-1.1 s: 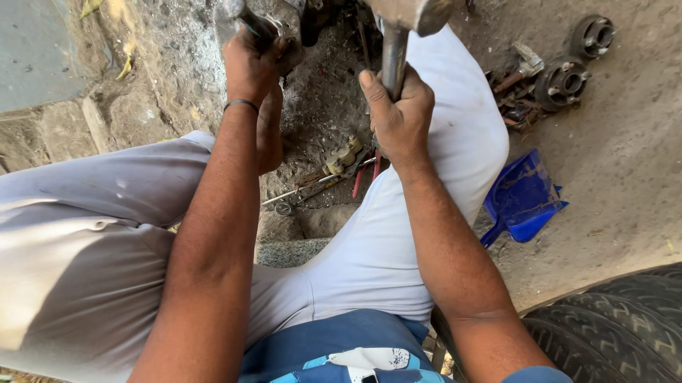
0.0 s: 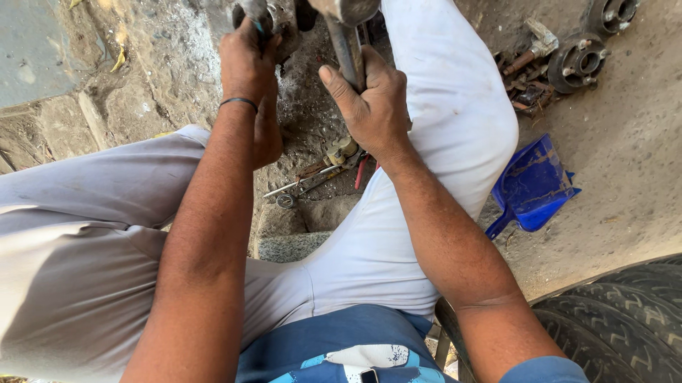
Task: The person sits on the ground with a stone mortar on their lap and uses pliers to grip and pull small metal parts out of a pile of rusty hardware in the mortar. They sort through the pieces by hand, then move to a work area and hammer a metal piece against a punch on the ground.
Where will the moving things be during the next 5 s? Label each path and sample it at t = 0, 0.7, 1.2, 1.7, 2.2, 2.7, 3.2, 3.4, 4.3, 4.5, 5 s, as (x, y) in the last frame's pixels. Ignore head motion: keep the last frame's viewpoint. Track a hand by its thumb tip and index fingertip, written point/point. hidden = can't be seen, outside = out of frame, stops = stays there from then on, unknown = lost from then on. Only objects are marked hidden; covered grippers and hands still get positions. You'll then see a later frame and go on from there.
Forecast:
steel-handled sledge hammer: (344, 40) (331, 46) (313, 50) (316, 57) (369, 23) (357, 24) (364, 20) (362, 27) (378, 9) (624, 107) (422, 34)
dark metal punch with teal band: (260, 27) (246, 25) (267, 34) (270, 33) (233, 14) (266, 16) (272, 14) (272, 16) (286, 31) (290, 32) (263, 36)
left hand: (280, 29)/(270, 18) (274, 26)/(266, 16) (289, 35)/(275, 17) (283, 40)/(278, 17) (269, 20)/(263, 13) (292, 24)/(284, 13) (294, 24)/(281, 11) (295, 24)/(280, 17) (291, 36)/(293, 24) (290, 38)/(296, 22) (270, 41)/(271, 25)
right hand: (324, 70)/(345, 89) (317, 79)/(339, 90) (313, 92)/(331, 88) (314, 92)/(337, 94) (348, 71)/(365, 85) (339, 71)/(358, 85) (342, 67)/(360, 80) (343, 69)/(361, 86) (360, 70)/(368, 83) outside/(639, 136) (383, 77)/(392, 95)

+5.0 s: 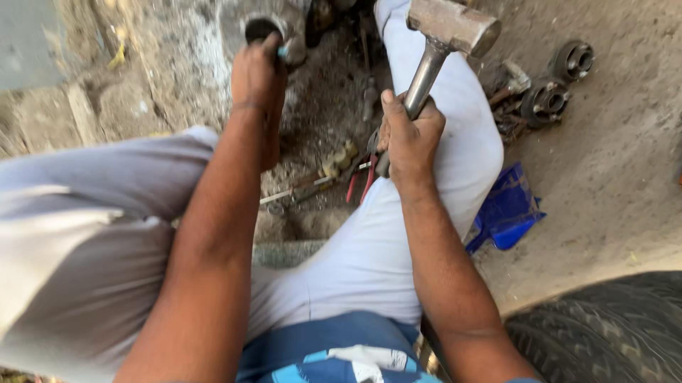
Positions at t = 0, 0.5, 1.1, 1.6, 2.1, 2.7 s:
steel-handled sledge hammer: (429, 66) (424, 70) (425, 71) (410, 69) (404, 73) (411, 75)
dark metal punch with teal band: (277, 51) (272, 48) (334, 98) (316, 93) stops
left hand: (280, 56)/(282, 41) (296, 37)/(285, 36) (336, 92)/(330, 94) (292, 60)/(285, 42) (289, 51)/(281, 43) (303, 56)/(280, 35)
right hand: (391, 100)/(398, 116) (394, 86)/(387, 100) (398, 84)/(395, 98) (383, 83)/(388, 101) (379, 85)/(376, 96) (385, 89)/(384, 104)

